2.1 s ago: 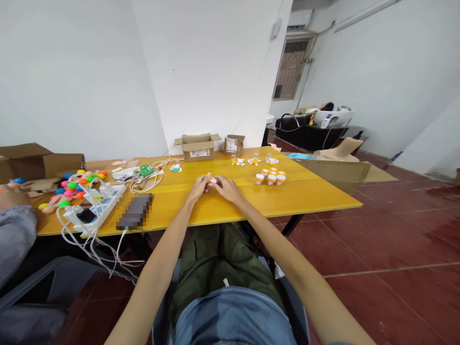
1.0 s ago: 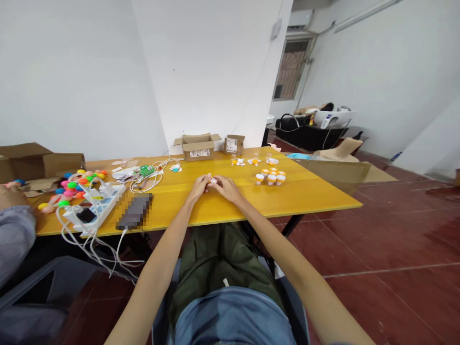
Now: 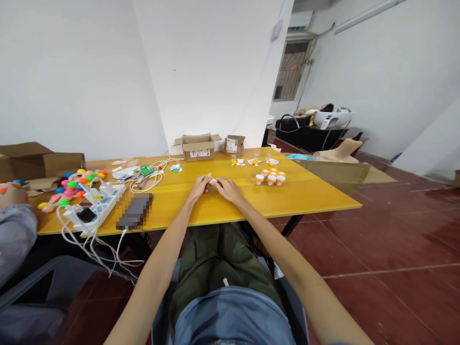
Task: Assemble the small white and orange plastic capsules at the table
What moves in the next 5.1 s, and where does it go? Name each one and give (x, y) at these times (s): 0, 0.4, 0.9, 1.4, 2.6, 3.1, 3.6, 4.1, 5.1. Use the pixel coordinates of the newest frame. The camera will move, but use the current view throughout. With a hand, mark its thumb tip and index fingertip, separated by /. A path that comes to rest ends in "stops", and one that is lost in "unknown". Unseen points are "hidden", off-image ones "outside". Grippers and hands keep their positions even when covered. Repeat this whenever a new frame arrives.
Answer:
left hand: (214, 172)/(210, 184) (214, 173)/(210, 184) (214, 173)/(210, 184) (214, 173)/(210, 183) (212, 173)/(210, 182) (213, 174)/(210, 183) (214, 176)/(213, 182) (215, 179)/(215, 179) (218, 187)/(213, 180)

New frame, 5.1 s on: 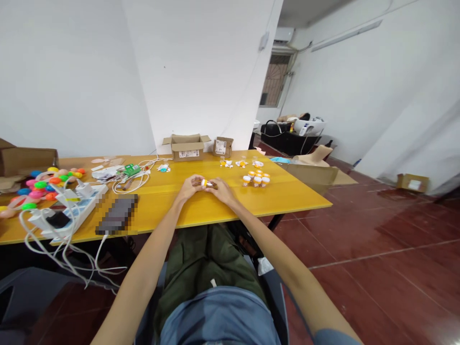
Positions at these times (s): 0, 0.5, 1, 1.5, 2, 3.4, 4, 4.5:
white and orange capsule: (205, 183) (212, 182) (238, 177) (239, 179) (239, 177) hidden hidden hidden
bunch of assembled white and orange capsules: (257, 178) (257, 178) (257, 178) (257, 178) (252, 176) (199, 167) stops
left hand: (207, 189)/(203, 182) (209, 189)/(205, 180) (208, 188)/(205, 182) (208, 186)/(205, 183) (208, 185)/(205, 183) (203, 190)/(205, 188) (200, 189)/(203, 187) (198, 184)/(198, 185)
right hand: (204, 189)/(204, 186) (213, 187)/(208, 179) (232, 180)/(237, 176) (250, 169)/(253, 166) (236, 181)/(239, 172) (192, 166)/(195, 165) (186, 158)/(193, 156) (213, 157)/(216, 155)

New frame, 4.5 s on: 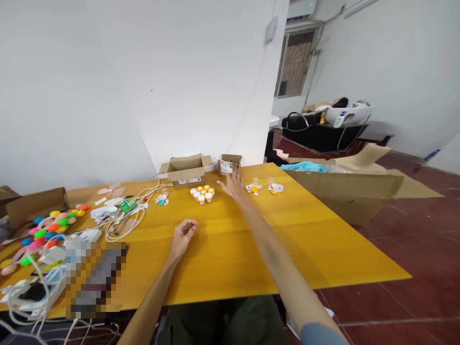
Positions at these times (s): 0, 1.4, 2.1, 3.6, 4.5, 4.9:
left hand: (197, 226)/(197, 225) (198, 226)/(200, 226) (196, 225)/(197, 220) (202, 222)/(206, 214) (197, 222)/(204, 214) (206, 229)/(213, 223)
right hand: (218, 181)/(222, 176) (214, 211)/(214, 207) (197, 217)/(195, 212) (217, 213)/(210, 213) (222, 213)/(218, 213) (221, 212)/(217, 212)

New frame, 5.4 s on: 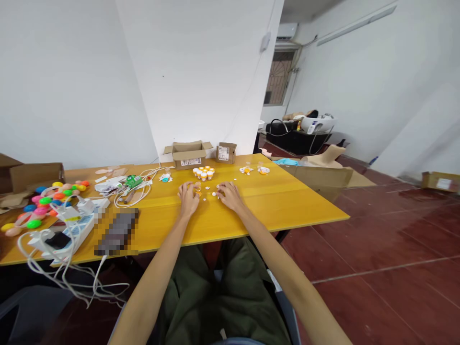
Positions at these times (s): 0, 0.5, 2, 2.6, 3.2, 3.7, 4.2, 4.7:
left hand: (194, 195)/(199, 189) (198, 198)/(204, 193) (198, 197)/(200, 197) (199, 191)/(199, 194) (199, 188)/(198, 192) (202, 188)/(200, 192) stops
right hand: (216, 193)/(215, 194) (225, 186)/(221, 188) (232, 191)/(225, 191) (210, 194)/(206, 196) (204, 190)/(202, 188) (205, 190)/(201, 190) (204, 191)/(198, 192) (204, 192)/(203, 193)

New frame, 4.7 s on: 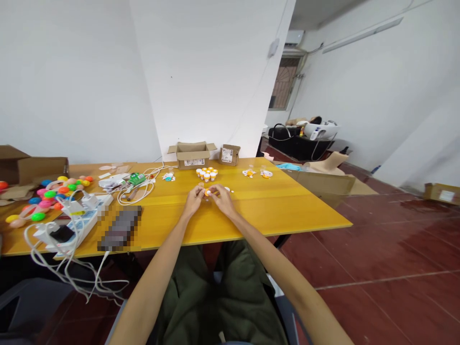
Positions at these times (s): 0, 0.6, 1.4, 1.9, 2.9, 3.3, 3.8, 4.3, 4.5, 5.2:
orange capsule ring: (207, 193) (210, 195) (212, 201) stops
left hand: (207, 190)/(205, 194) (212, 196)/(208, 197) (209, 201)/(206, 202) (209, 199)/(208, 200) (211, 200)/(212, 204) (210, 201)/(213, 204) (209, 201)/(213, 203) (207, 202)/(212, 203) (208, 202)/(212, 200) (212, 205)/(213, 202)
right hand: (206, 192)/(206, 193) (209, 196)/(209, 198) (217, 203)/(211, 204) (216, 202)/(212, 203) (211, 205)/(209, 203) (211, 205)/(210, 203) (210, 205)/(210, 203) (212, 203)/(210, 199) (222, 196)/(217, 194) (234, 194)/(228, 192)

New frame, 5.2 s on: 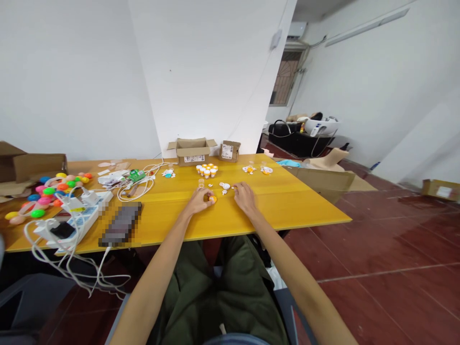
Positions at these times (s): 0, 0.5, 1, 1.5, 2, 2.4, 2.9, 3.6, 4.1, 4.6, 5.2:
small white plastic insert: (224, 193) (224, 193) (220, 194) (215, 196) (214, 196) (215, 196) (214, 197) (213, 198) (213, 198) (212, 198) (210, 196)
right hand: (234, 190)/(229, 188) (232, 191)/(227, 194) (217, 197)/(215, 199) (213, 198)/(211, 201) (213, 198)/(212, 201) (212, 198)/(211, 200) (213, 198)/(210, 201) (213, 200)/(212, 202) (214, 199)/(213, 201) (218, 193)/(215, 195) (212, 191)/(210, 192)

